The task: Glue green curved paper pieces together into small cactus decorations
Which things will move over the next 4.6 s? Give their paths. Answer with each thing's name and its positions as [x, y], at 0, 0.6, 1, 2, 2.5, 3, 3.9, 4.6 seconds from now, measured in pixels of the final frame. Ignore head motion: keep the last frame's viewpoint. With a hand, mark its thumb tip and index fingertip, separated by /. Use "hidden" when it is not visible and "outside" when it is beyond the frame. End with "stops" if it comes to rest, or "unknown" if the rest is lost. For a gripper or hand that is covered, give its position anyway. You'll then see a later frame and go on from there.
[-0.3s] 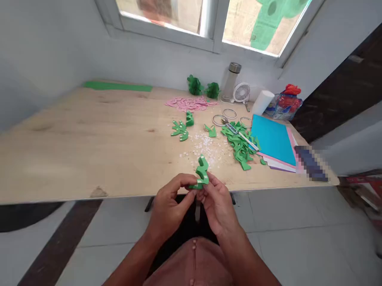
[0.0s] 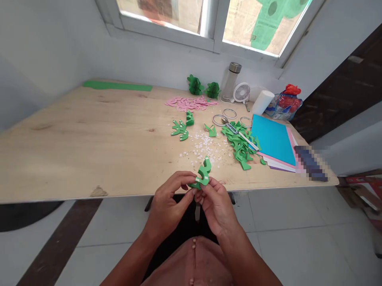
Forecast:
green curved paper piece: [203, 175] [207, 173] [205, 178] [206, 180] [208, 181] [209, 182] stops
left hand: [195, 189]/[200, 184] [191, 185]/[195, 180] [188, 185]/[192, 183] [190, 186]/[197, 181] [189, 187]/[196, 184] [188, 188]/[190, 187] [190, 193]/[193, 191] [187, 190]/[193, 192]
right hand: [201, 182]/[200, 182] [200, 181]/[202, 181] [199, 189]/[200, 188] [199, 188]/[199, 185] [199, 190]/[200, 186] [200, 190]/[201, 188] stops

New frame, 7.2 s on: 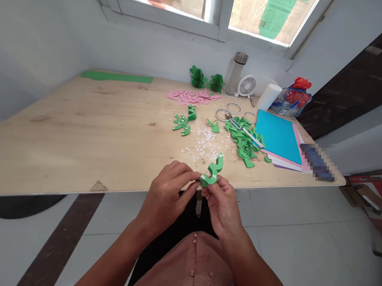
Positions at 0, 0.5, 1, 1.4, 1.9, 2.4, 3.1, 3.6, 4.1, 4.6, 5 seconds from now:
left hand: [197, 181]/[204, 181] [197, 180]/[201, 184] [196, 180]/[200, 183] [193, 181]/[197, 187] [196, 181]/[199, 180] [195, 181]/[199, 183] [193, 183]/[195, 188] [190, 171]/[193, 166] [198, 182]/[201, 179] stops

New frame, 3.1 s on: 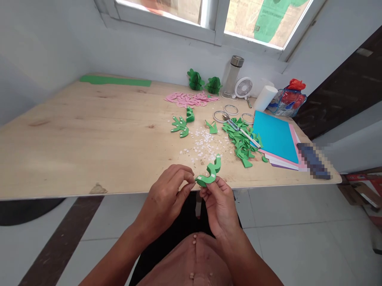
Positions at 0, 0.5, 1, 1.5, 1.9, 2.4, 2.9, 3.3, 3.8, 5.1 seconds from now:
green curved paper piece: [211, 172] [211, 171] [210, 172] [208, 172] [208, 172] [206, 171] [204, 173] [202, 173] stops
left hand: [191, 183]/[193, 187] [188, 171]/[192, 166] [196, 182]/[198, 178] [196, 184]/[196, 181] [195, 184]/[196, 179] [194, 186]/[199, 180] [191, 188]/[196, 184] [189, 189]/[195, 188] [188, 189]/[194, 187] [185, 189]/[193, 187]
right hand: [206, 180]/[208, 179] [205, 180]/[208, 180] [202, 182]/[204, 183] [199, 183]/[201, 184] [200, 181]/[203, 183] [200, 180]/[202, 180] [197, 183]/[200, 183] [198, 184]/[199, 184] [204, 181]/[201, 186] [200, 178]/[192, 184]

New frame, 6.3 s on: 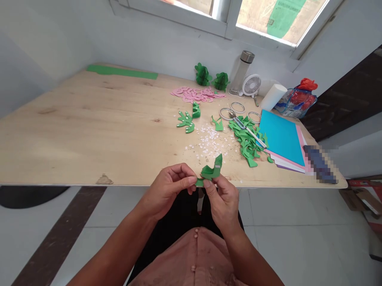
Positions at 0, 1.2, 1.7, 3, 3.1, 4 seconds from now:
green curved paper piece: [209, 172] [210, 177] [208, 182] [200, 171] [203, 166] [207, 165]
left hand: [199, 179]/[193, 183] [205, 197]/[207, 184] [202, 206]/[201, 195] [197, 172]/[194, 178] [197, 169]/[194, 174] [202, 170]/[200, 165]
right hand: [206, 180]/[202, 191] [210, 184]/[206, 188] [206, 194]/[202, 201] [202, 180]/[197, 179] [204, 174]/[201, 179] [204, 171]/[199, 174]

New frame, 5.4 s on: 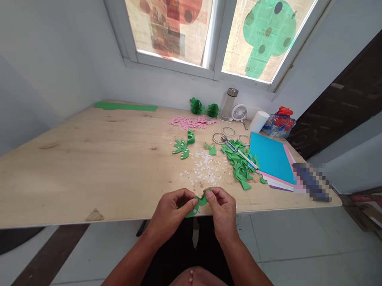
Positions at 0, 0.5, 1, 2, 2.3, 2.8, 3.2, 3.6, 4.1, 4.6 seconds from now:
green curved paper piece: [201, 202] [200, 202] [194, 188] [203, 187] [206, 188] [209, 187] [207, 187] [207, 187] [206, 188] [204, 190]
green curved paper piece: [184, 153] [184, 153] [184, 153] [184, 153] [184, 153] [184, 153] [184, 153] [183, 153] [178, 165] [189, 174]
green curved paper piece: [178, 144] [178, 144] [178, 144] [178, 144] [178, 144] [178, 144] [178, 144] [177, 146] [178, 158] [175, 162]
green curved paper piece: [180, 149] [180, 149] [180, 149] [180, 149] [180, 149] [180, 149] [180, 149] [180, 150] [176, 164] [179, 170]
left hand: [201, 201]/[198, 205] [202, 199]/[197, 206] [196, 185]/[193, 189] [199, 197]/[199, 191] [200, 200]/[200, 192] [189, 179]/[191, 176] [181, 158]/[183, 157] [176, 161]/[178, 164] [171, 171]/[169, 175] [162, 177]/[162, 181]
right hand: [206, 191]/[203, 195] [207, 187]/[204, 193] [194, 197]/[193, 195] [204, 192]/[203, 194] [205, 191]/[203, 192] [207, 188]/[205, 189] [205, 188]/[203, 190] [205, 189]/[203, 190] stops

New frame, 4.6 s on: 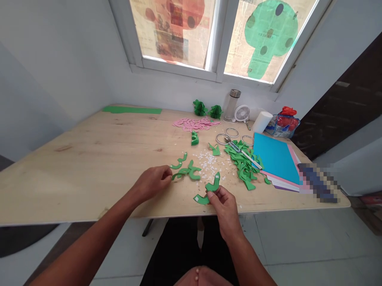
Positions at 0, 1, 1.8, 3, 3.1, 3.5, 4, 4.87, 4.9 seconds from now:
green curved paper piece: [209, 189] [207, 186] [206, 187] [200, 190] [200, 190] [198, 191] stops
green curved paper piece: [194, 173] [204, 181] [203, 180] [198, 188] [198, 188] stops
left hand: [168, 177]/[168, 181] [192, 199]/[196, 201] [197, 206]/[204, 204] [198, 192]/[199, 184] [198, 192]/[199, 185] [198, 190]/[196, 185] [197, 194]/[198, 183] [197, 194]/[198, 188] [197, 194]/[198, 188]
right hand: [208, 191]/[206, 192] [205, 186]/[206, 191] [205, 189]/[203, 195] [200, 192]/[196, 198] [200, 192]/[198, 200] [198, 192]/[195, 198] [198, 193]/[196, 198] [198, 196]/[191, 201] [198, 196]/[191, 201]

